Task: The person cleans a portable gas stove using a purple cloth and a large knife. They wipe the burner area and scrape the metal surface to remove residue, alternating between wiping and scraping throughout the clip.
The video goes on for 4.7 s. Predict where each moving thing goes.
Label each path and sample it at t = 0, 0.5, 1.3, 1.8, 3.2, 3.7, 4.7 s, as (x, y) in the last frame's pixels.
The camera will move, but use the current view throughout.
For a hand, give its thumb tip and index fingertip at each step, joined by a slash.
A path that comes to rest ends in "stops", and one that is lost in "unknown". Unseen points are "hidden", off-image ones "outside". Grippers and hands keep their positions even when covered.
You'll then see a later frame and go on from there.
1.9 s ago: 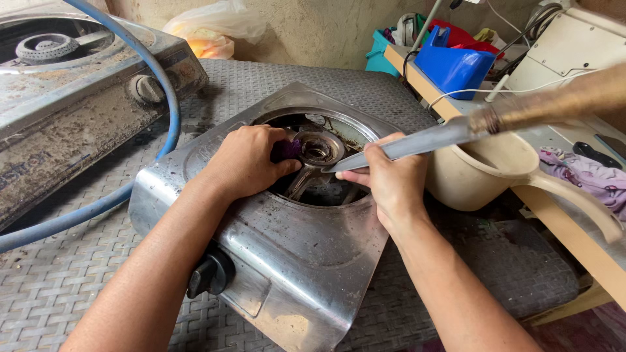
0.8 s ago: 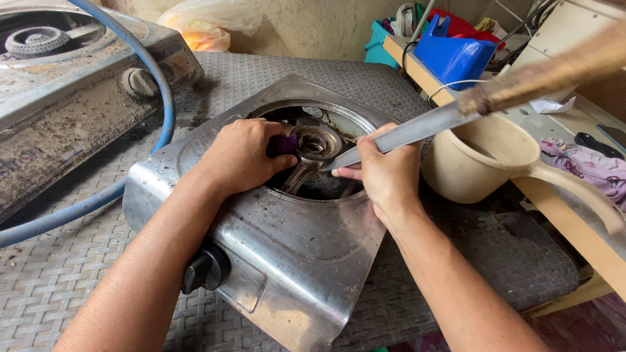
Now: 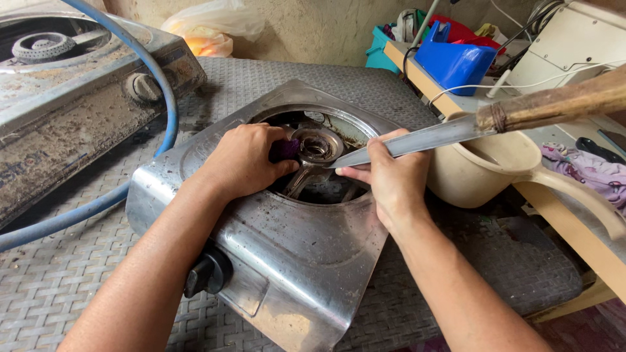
large wooden-handled knife: (471, 126) (419, 123) (505, 135) (474, 169) (445, 185) (540, 181) (614, 189)
purple cloth: (285, 150) (284, 148) (284, 146) (325, 178) (239, 144) (328, 178) (411, 246)
single-burner steel gas stove: (287, 199) (287, 199) (287, 199) (287, 199) (287, 182) (290, 180) (285, 208)
left hand: (293, 168)/(289, 141) (288, 167)/(289, 140) (283, 161)/(272, 137) (329, 165)/(334, 157) (222, 137)/(211, 114) (365, 202)/(338, 196) (414, 276)/(398, 230)
right hand: (372, 139)/(370, 143) (341, 142)/(342, 151) (399, 137)/(398, 138) (405, 139)/(403, 142) (390, 148)/(388, 152) (429, 141)/(426, 141) (489, 141)/(480, 143)

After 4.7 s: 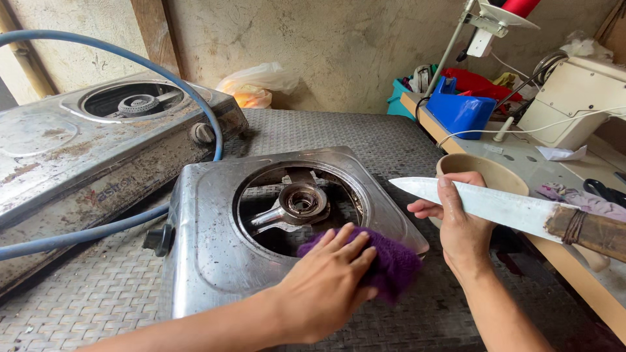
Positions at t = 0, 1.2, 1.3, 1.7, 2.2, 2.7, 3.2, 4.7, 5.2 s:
large wooden-handled knife: (543, 219) (512, 205) (487, 191) (454, 187) (440, 182) (448, 194) (455, 194) (462, 174) (450, 167)
purple cloth: (377, 257) (283, 170) (251, 158) (231, 169) (235, 164) (235, 164) (235, 166) (247, 159) (293, 183)
single-burner steel gas stove: (289, 225) (292, 233) (292, 233) (292, 233) (292, 233) (292, 233) (290, 232) (302, 228) (310, 228)
left hand: (374, 278)/(371, 245) (270, 165)/(275, 158) (240, 146)/(243, 135) (230, 172)/(238, 160) (235, 173)/(242, 160) (237, 175)/(244, 160) (252, 195)/(232, 155) (248, 172)/(244, 158) (289, 200)/(298, 191)
right hand: (444, 179)/(442, 180) (415, 185)/(412, 186) (392, 181)/(390, 183) (372, 180)/(368, 176) (362, 194)/(359, 190) (367, 190)/(367, 188) (374, 188)/(372, 183) (379, 185)/(373, 181) (373, 188)/(365, 188)

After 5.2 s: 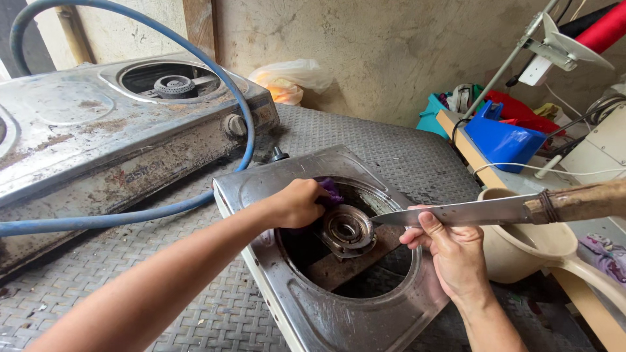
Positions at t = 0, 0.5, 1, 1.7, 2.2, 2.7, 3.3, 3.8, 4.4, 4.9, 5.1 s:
large wooden-handled knife: (522, 209) (551, 234) (543, 221) (414, 118) (403, 127) (405, 124) (403, 117) (400, 116) (410, 119) (400, 114) (398, 117)
purple cloth: (328, 193) (292, 173) (308, 175) (313, 154) stops
single-burner steel gas stove: (340, 244) (333, 255) (331, 257) (354, 238) stops
left hand: (322, 211)/(331, 201) (302, 196)/(289, 165) (287, 203)/(309, 176) (315, 175)/(310, 152) (318, 174)/(312, 147) stops
right hand: (424, 216)/(413, 213) (446, 222)/(436, 215) (437, 219)/(429, 212) (363, 165)/(352, 169) (356, 172)/(346, 175) (361, 169)/(354, 175) (363, 168)/(355, 173) (362, 169)/(356, 173) (368, 165)/(363, 169) (361, 168)/(355, 173) (359, 167)/(354, 171)

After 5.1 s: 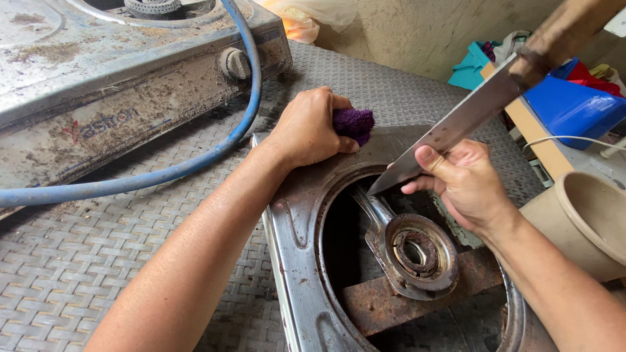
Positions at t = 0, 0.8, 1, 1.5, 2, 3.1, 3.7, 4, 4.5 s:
large wooden-handled knife: (513, 78) (479, 106) (486, 109) (476, 117) (465, 103) (419, 155) (395, 165) (500, 81) (504, 86)
right hand: (425, 150)/(414, 155) (393, 175)/(389, 176) (393, 170)/(389, 172) (394, 173)/(389, 170) (390, 178)/(385, 181) (373, 190)/(375, 189) (366, 195)/(374, 196) (407, 157)/(399, 164) (416, 149)/(408, 153)

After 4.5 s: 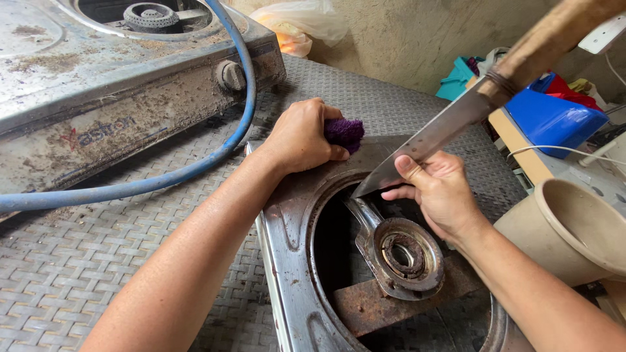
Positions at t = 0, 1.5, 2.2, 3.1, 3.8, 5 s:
large wooden-handled knife: (481, 99) (485, 82) (481, 86) (477, 78) (486, 98) (505, 143)
purple cloth: (343, 134) (343, 133) (342, 133) (345, 132) (346, 135) (343, 159)
left hand: (345, 158)/(340, 117) (345, 157)/(340, 118) (344, 157)/(338, 119) (346, 156)/(339, 118) (347, 159)/(341, 120) (364, 135)/(357, 149)
right hand: (404, 157)/(396, 161) (418, 149)/(412, 156) (408, 154)/(398, 159) (410, 150)/(402, 159) (414, 166)/(406, 166) (426, 124)/(430, 129)

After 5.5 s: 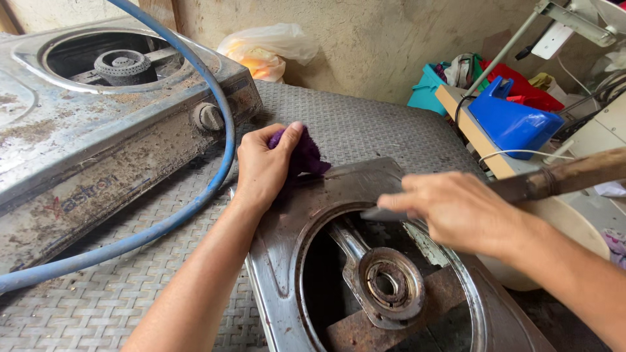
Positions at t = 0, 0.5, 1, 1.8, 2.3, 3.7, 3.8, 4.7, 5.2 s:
large wooden-handled knife: (509, 190) (523, 245) (511, 245) (518, 246) (521, 249) (514, 245) (499, 244) (511, 247) (543, 250)
left hand: (304, 126)/(299, 143) (309, 136)/(304, 145) (313, 139)/(307, 148) (315, 140)/(308, 150) stops
right hand: (416, 211)/(379, 202) (381, 240)/(369, 227) (396, 237)/(355, 219) (397, 237)/(359, 219) (391, 232)/(347, 212) (385, 229)/(350, 217) (383, 233)/(366, 223) (389, 230)/(355, 215) (392, 233)/(368, 225)

